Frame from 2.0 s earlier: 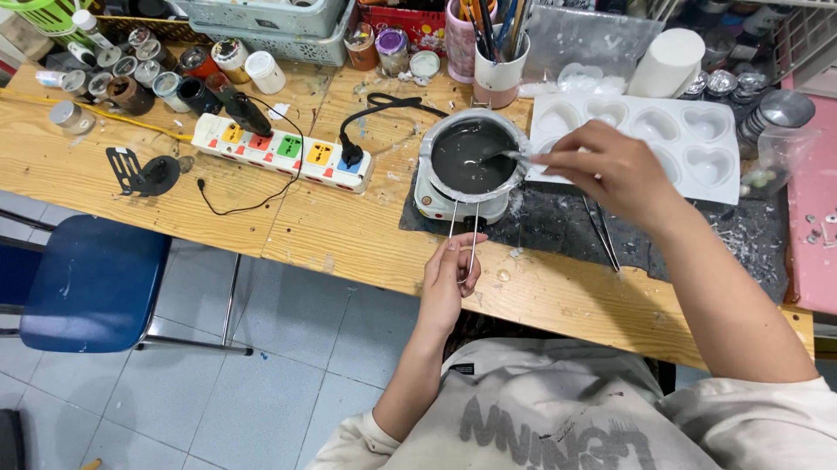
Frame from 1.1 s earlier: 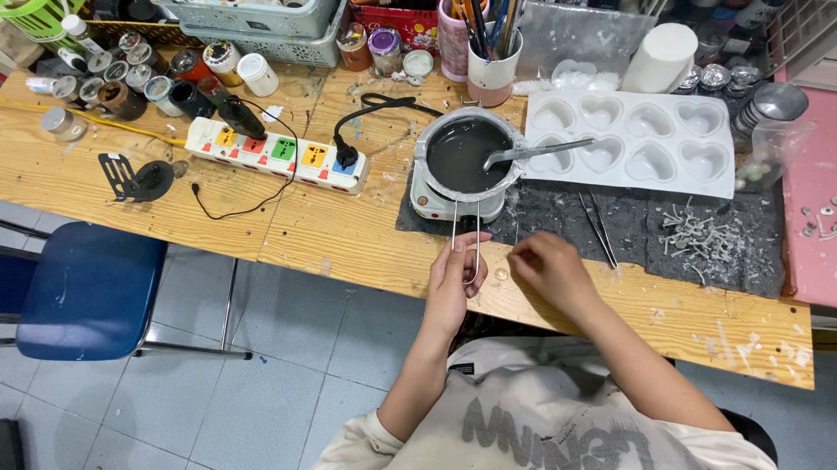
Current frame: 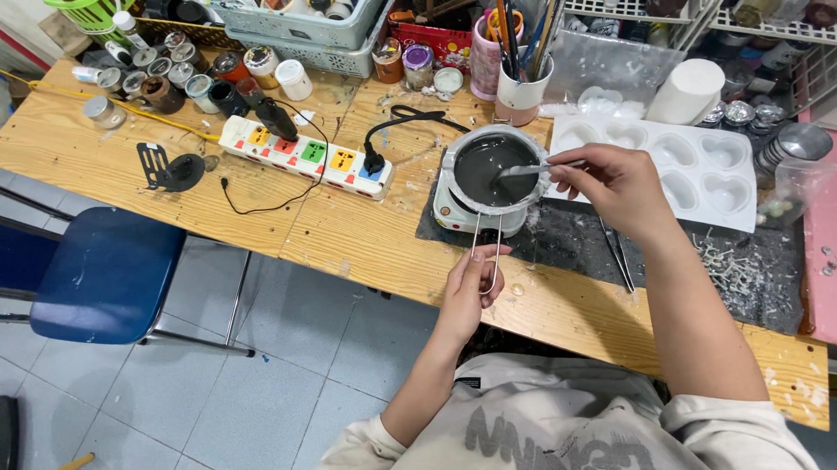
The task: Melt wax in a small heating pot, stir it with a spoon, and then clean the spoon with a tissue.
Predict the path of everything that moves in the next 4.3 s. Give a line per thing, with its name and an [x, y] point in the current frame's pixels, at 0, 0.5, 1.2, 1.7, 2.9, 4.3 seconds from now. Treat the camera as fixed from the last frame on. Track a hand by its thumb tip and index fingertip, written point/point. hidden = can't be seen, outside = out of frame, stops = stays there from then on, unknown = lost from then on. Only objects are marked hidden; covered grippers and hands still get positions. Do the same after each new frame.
metal spoon: [539, 168] [508, 137] [529, 88] [544, 97] [565, 112] [587, 158]
left hand: [479, 250]/[508, 251] [445, 237]/[475, 240] [425, 226]/[452, 236] [417, 223]/[443, 234] [424, 223]/[449, 234] [435, 226]/[460, 235]
right hand: [563, 171]/[554, 161] [534, 141]/[519, 135] [586, 54]/[574, 65] [610, 65]/[595, 77] [639, 100]/[621, 109] [658, 164]/[642, 166]

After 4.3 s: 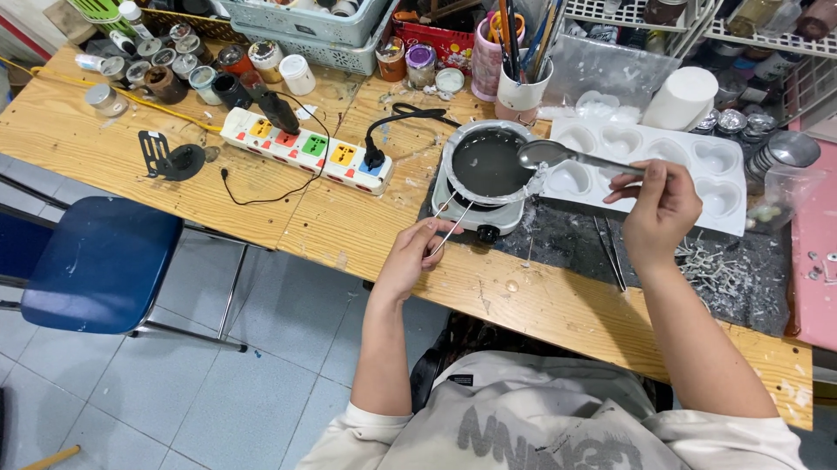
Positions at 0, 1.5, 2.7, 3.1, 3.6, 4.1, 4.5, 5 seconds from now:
metal spoon: [585, 159] [562, 180] [484, 190] [505, 144] [476, 150] [475, 163] [495, 189] [535, 176]
left hand: [434, 220]/[459, 230] [450, 233]/[477, 238] stops
right hand: [654, 166]/[638, 167] [603, 208]/[600, 207] [511, 209]/[495, 198] [516, 165]/[515, 159] [493, 161]/[494, 154] [497, 178]/[499, 171] [526, 208]/[524, 199] [564, 205]/[558, 194]

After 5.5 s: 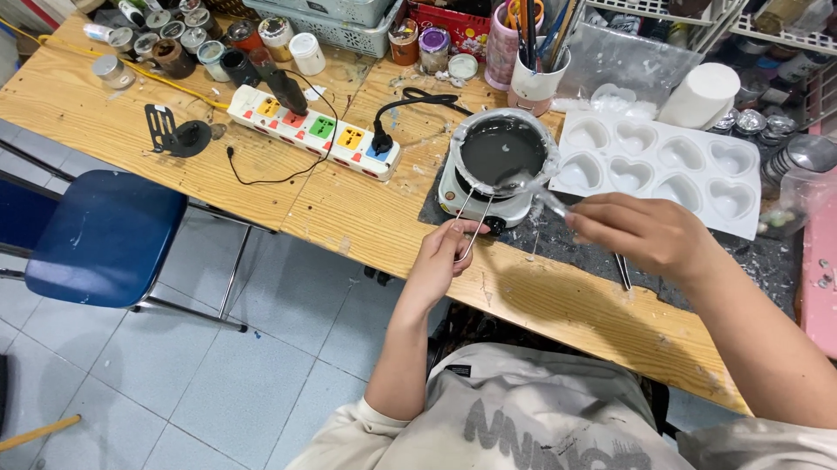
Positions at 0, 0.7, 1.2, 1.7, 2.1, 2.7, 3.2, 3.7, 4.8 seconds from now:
metal spoon: [551, 202] [511, 162] [512, 185] [535, 202] [522, 202] [533, 197] [553, 194] [519, 160] [544, 175]
right hand: [583, 230]/[571, 216] [533, 181]/[527, 169] [542, 208]/[542, 200] [561, 229]/[559, 219] [565, 226]/[558, 215] [585, 214]/[575, 205] [618, 206]/[608, 197] [543, 176]/[536, 162] [565, 174]/[563, 175]

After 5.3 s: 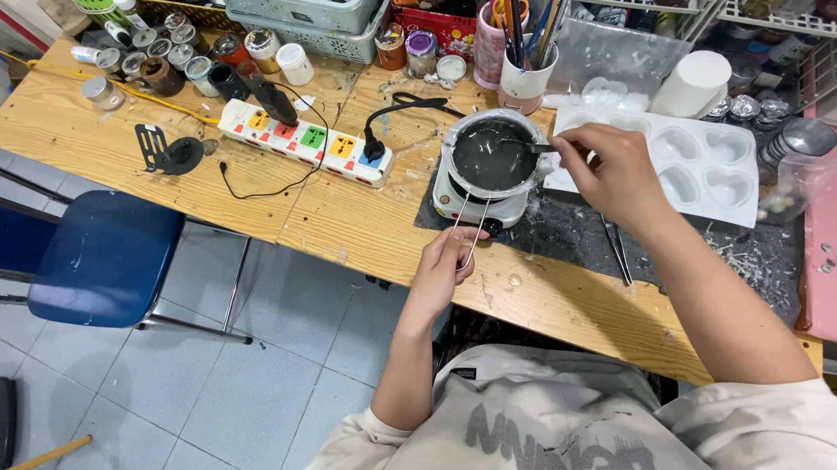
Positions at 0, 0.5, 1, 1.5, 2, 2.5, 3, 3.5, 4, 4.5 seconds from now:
metal spoon: [539, 148] [543, 146] [528, 159] [508, 108] [531, 83] [556, 92] [552, 134] [550, 97] [563, 135] [545, 161]
left hand: [460, 230]/[486, 237] [462, 232]/[488, 237] [470, 238]/[479, 231] [415, 202]/[430, 197] [409, 193]/[421, 188] [405, 189]/[419, 185] [409, 192]/[424, 190] [413, 194]/[428, 192] [415, 196]/[431, 192] [431, 215]/[449, 209]
right hand: [555, 147]/[556, 145] [590, 133]/[578, 138] [553, 160]/[548, 154] [530, 98]/[522, 93] [569, 48]/[559, 60] [621, 56]/[608, 68] [619, 108]/[604, 116] [614, 70]/[601, 79] [627, 124]/[617, 132] [574, 161]/[571, 159]

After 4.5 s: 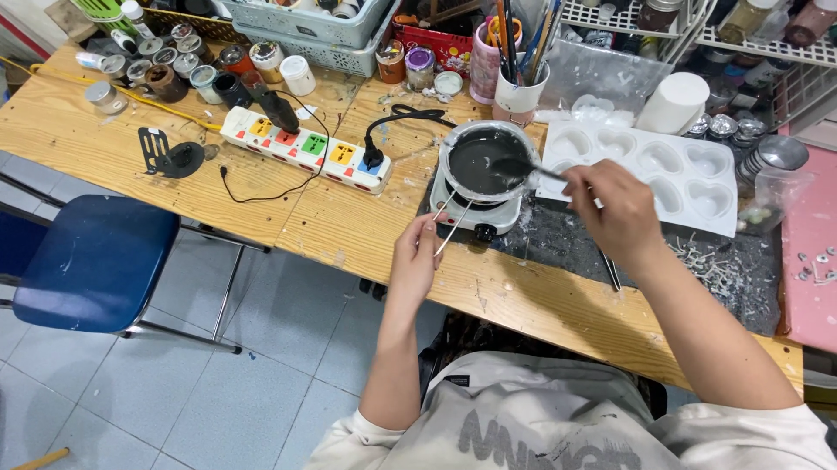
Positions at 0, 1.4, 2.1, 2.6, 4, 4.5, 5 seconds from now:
metal spoon: [544, 171] [529, 149] [478, 119] [471, 169] [526, 143] [537, 157] [541, 175]
left hand: [432, 222]/[450, 217] [471, 246]/[479, 226] [464, 243]/[466, 214] [459, 246]/[460, 217] [465, 245]/[466, 215] [468, 248]/[468, 217] [467, 254]/[470, 220]
right hand: [571, 171]/[568, 170] [543, 139]/[548, 141] [470, 83]/[488, 90] [472, 155]/[466, 151] [539, 116]/[534, 129] [552, 138]/[545, 146] [556, 163]/[554, 170]

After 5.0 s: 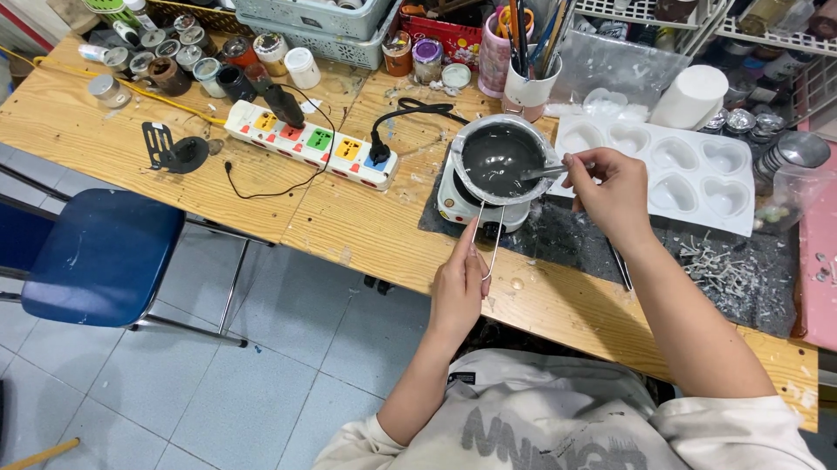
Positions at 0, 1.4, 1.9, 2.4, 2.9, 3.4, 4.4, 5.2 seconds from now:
metal spoon: [552, 171] [537, 162] [546, 195] [544, 195] [551, 171] [540, 170] [540, 170] [549, 173]
left hand: [474, 252]/[477, 216] [475, 256]/[480, 221] [477, 260]/[481, 224] [475, 261]/[480, 223] [467, 249]/[471, 219] [467, 243]/[453, 213] [633, 271]/[625, 262] [532, 263]/[548, 241]
right hand: [567, 159]/[565, 166] [580, 175]/[571, 171] [584, 208]/[561, 193] [569, 203]/[559, 191] [574, 167]/[574, 169] [600, 205]/[607, 177] [646, 277]/[654, 274] [574, 185]/[577, 162]

